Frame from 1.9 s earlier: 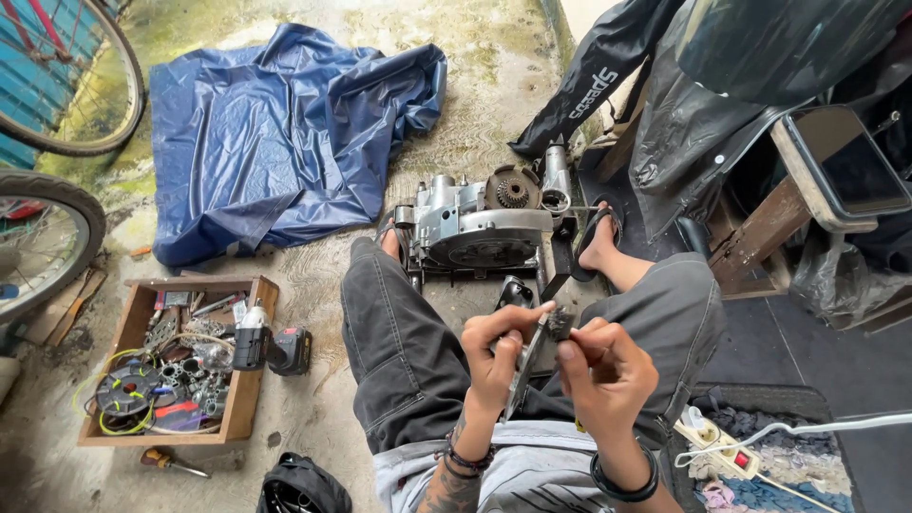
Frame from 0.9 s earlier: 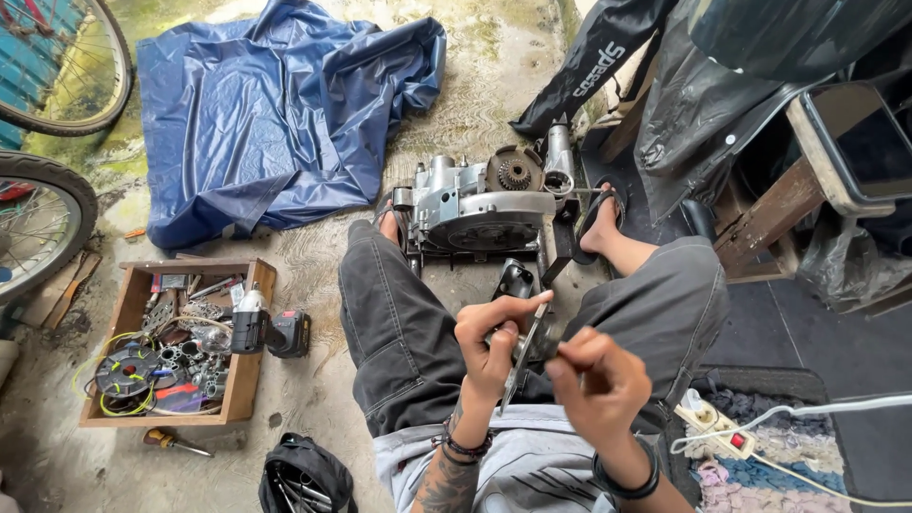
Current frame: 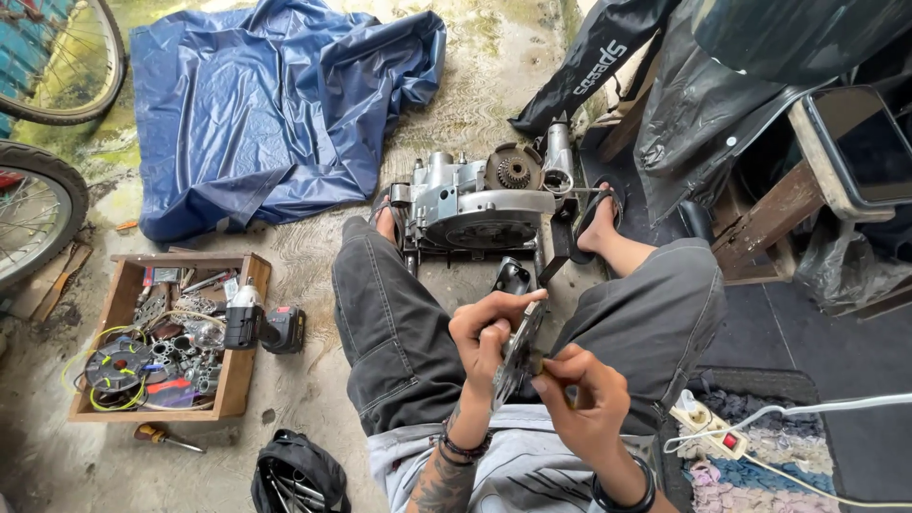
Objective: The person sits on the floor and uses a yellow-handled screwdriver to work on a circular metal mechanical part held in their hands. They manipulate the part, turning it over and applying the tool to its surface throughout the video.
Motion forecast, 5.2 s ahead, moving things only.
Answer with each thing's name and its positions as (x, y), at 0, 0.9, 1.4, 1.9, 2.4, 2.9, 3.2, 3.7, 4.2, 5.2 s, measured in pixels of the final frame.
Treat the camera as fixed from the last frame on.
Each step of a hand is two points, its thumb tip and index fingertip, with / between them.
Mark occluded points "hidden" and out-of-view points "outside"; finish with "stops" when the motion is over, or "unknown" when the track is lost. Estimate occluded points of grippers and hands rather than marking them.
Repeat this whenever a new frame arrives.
round perforated metal plate with hub: (517, 353) (511, 347) (505, 335) (511, 342) (518, 352) (519, 353) (524, 352) (516, 350) (520, 356) (531, 361)
yellow-handled brush-like tool: (556, 379) (562, 368) (565, 380) (563, 361) (579, 339) (576, 352) (580, 342) (572, 347) (573, 358) (576, 380)
left hand: (504, 324)/(539, 295) (499, 320)/(531, 297) (494, 298)/(525, 284) (500, 313)/(532, 291) (512, 319)/(541, 295) (505, 315)/(534, 307) (513, 313)/(542, 306) (505, 312)/(534, 289) (505, 320)/(536, 307) (510, 322)/(549, 308)
right hand: (537, 375)/(551, 381) (547, 365)/(554, 366) (545, 382)/(546, 377) (551, 357)/(552, 363) (562, 332)/(562, 333) (562, 350)/(565, 355) (570, 340)/(573, 343) (554, 337)/(555, 343) (563, 355)/(567, 359) (552, 367)/(558, 373)

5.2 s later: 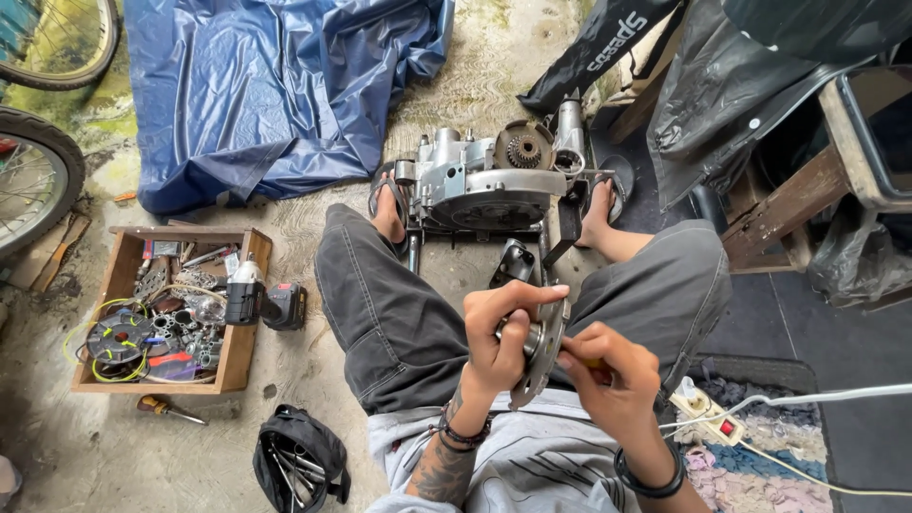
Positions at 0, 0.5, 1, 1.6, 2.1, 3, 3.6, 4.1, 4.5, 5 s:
round perforated metal plate with hub: (540, 346) (539, 339) (538, 341) (556, 350) (544, 344) (539, 338) (526, 330) stops
yellow-handled brush-like tool: (584, 366) (581, 348) (590, 345) (603, 345) (591, 353) (572, 359) (562, 370) (550, 383) (548, 385) (554, 380)
left hand: (521, 306)/(561, 292) (517, 300)/(556, 284) (523, 301)/(561, 286) (537, 309)/(578, 296) (529, 299)/(566, 287) (524, 300)/(564, 285) (507, 294)/(546, 276) (504, 289)/(540, 271) (502, 290)/(538, 273) (509, 292)/(545, 277)
right hand: (560, 353)/(566, 358) (568, 342)/(572, 349) (577, 343)/(581, 356) (595, 343)/(594, 351) (580, 352)/(582, 358) (564, 355)/(566, 352) (548, 364)/(555, 370) (534, 378)/(547, 388) (534, 381)/(540, 382) (545, 376)/(547, 374)

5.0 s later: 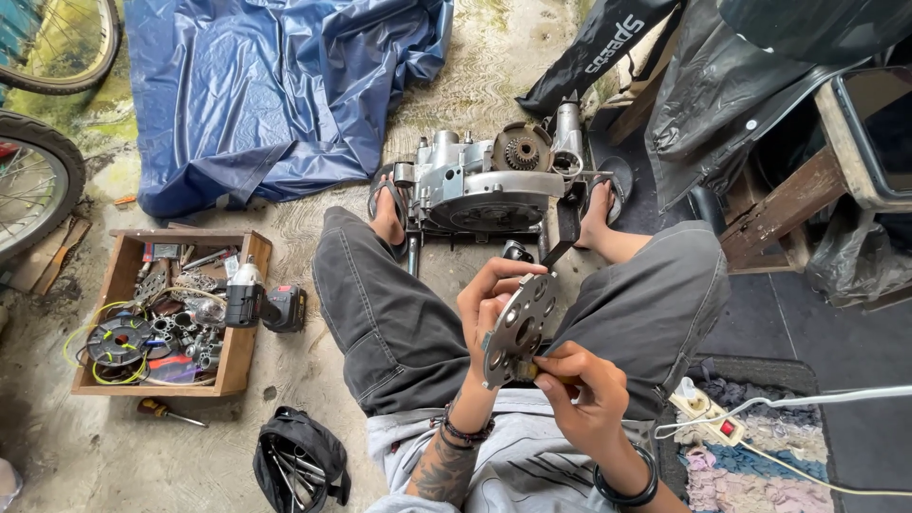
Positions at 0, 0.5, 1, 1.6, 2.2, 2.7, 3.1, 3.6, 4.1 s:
yellow-handled brush-like tool: (550, 379) (556, 378) (575, 346) (546, 364) (584, 321) (572, 341) (588, 321) (580, 335) (574, 348)
left hand: (505, 292)/(540, 277) (502, 295)/(537, 280) (505, 292)/(543, 289) (491, 294)/(523, 279) (512, 296)/(547, 282) (506, 301)/(539, 283) (515, 306)/(546, 291) stops
right hand: (542, 375)/(544, 374) (543, 373)/(547, 378) (565, 342)/(566, 346) (533, 359)/(541, 366) (575, 316)/(574, 322) (556, 343)/(557, 343) (580, 320)/(583, 332) (567, 337)/(569, 342) (559, 351)/(564, 355)

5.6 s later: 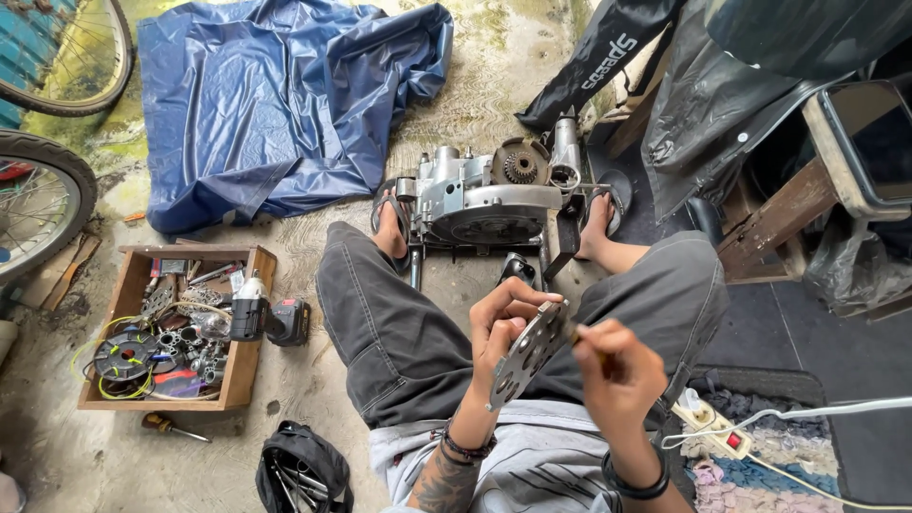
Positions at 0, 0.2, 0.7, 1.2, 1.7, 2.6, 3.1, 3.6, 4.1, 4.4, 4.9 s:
yellow-handled brush-like tool: (591, 346) (599, 334) (579, 364) (590, 351) (599, 333) (603, 333) (587, 353) (590, 351) (606, 335) (601, 343) (592, 352)
right hand: (580, 350)/(578, 357) (590, 332)/(590, 338) (563, 362)/(567, 366) (577, 353)/(579, 356) (592, 329)/(591, 331) (596, 327)/(595, 332) (575, 355)/(579, 362) (576, 356)/(578, 361) (595, 333)/(594, 336) (588, 344)/(591, 348) (581, 346)/(583, 347)

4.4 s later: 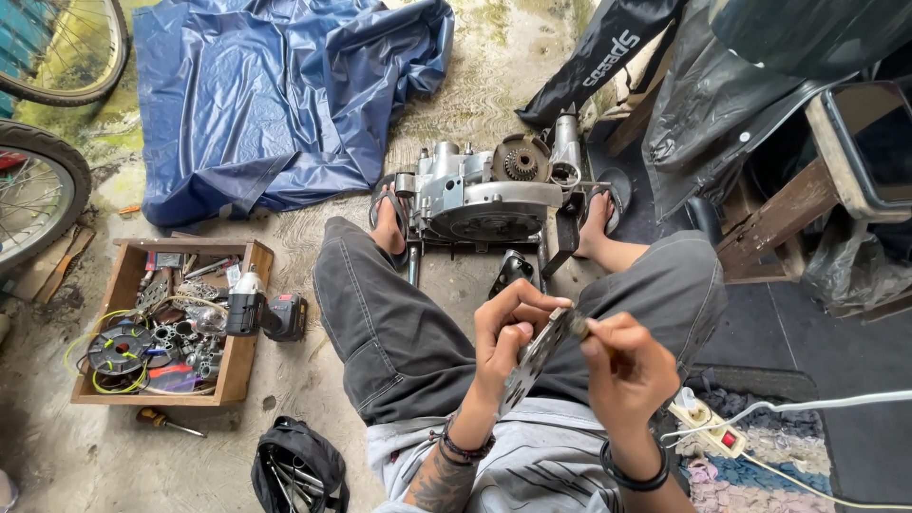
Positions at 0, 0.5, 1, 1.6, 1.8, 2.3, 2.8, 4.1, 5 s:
yellow-handled brush-like tool: (601, 342) (593, 351) (599, 348) (616, 329) (631, 313) (636, 317) (631, 322) (593, 354) (569, 366)
left hand: (528, 328)/(561, 314) (522, 324)/(553, 313) (525, 328)/(561, 311) (524, 327)/(565, 310) (524, 328)/(565, 313) (527, 334)/(569, 318) (526, 334)/(563, 321) (520, 325)/(554, 314) (506, 308)/(546, 293)
right hand: (589, 343)/(591, 347) (581, 345)/(584, 346) (587, 344)/(591, 341) (579, 346)/(583, 344) (592, 330)/(597, 329) (598, 332)/(603, 335) (596, 330)/(602, 334) (555, 381)/(557, 377) (555, 367)/(556, 356)

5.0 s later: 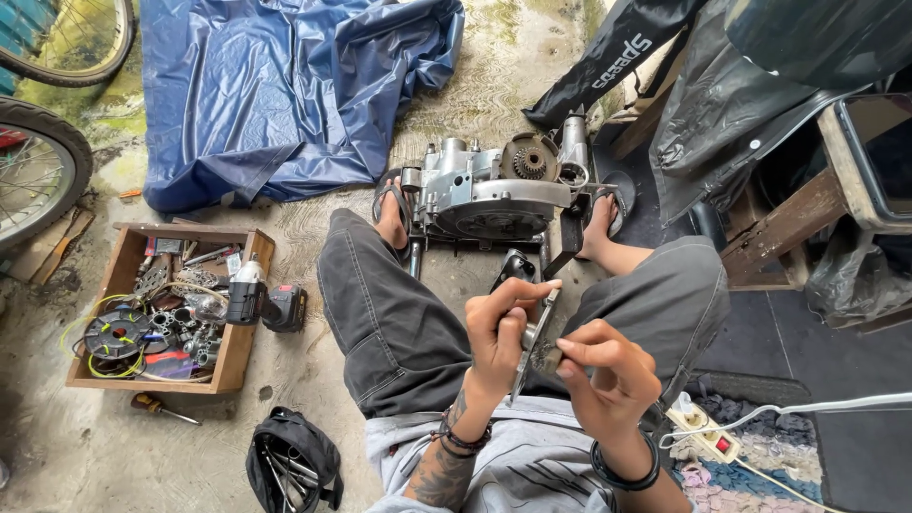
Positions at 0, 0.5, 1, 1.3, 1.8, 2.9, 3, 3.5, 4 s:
round perforated metal plate with hub: (533, 345) (535, 348) (535, 347) (531, 343) (524, 337) (595, 284) (560, 290) (525, 295) (535, 299)
yellow-handled brush-like tool: (577, 363) (566, 389) (580, 367) (574, 371) (548, 396) (652, 369) (610, 370) (560, 355) (565, 368)
left hand: (516, 304)/(555, 290) (517, 307)/(558, 292) (517, 308)/(558, 291) (513, 311)/(545, 295) (506, 301)/(535, 291) (469, 256)/(558, 221) (480, 261)/(546, 216) (475, 272)/(534, 207) (517, 280)/(549, 217)
right hand: (564, 363)/(564, 353) (546, 389)/(551, 381) (560, 365)/(565, 355) (556, 363)/(560, 357) (526, 396)/(536, 399) (620, 316)/(634, 339) (569, 328)/(585, 329) (548, 356)/(544, 336) (547, 361)/(545, 361)

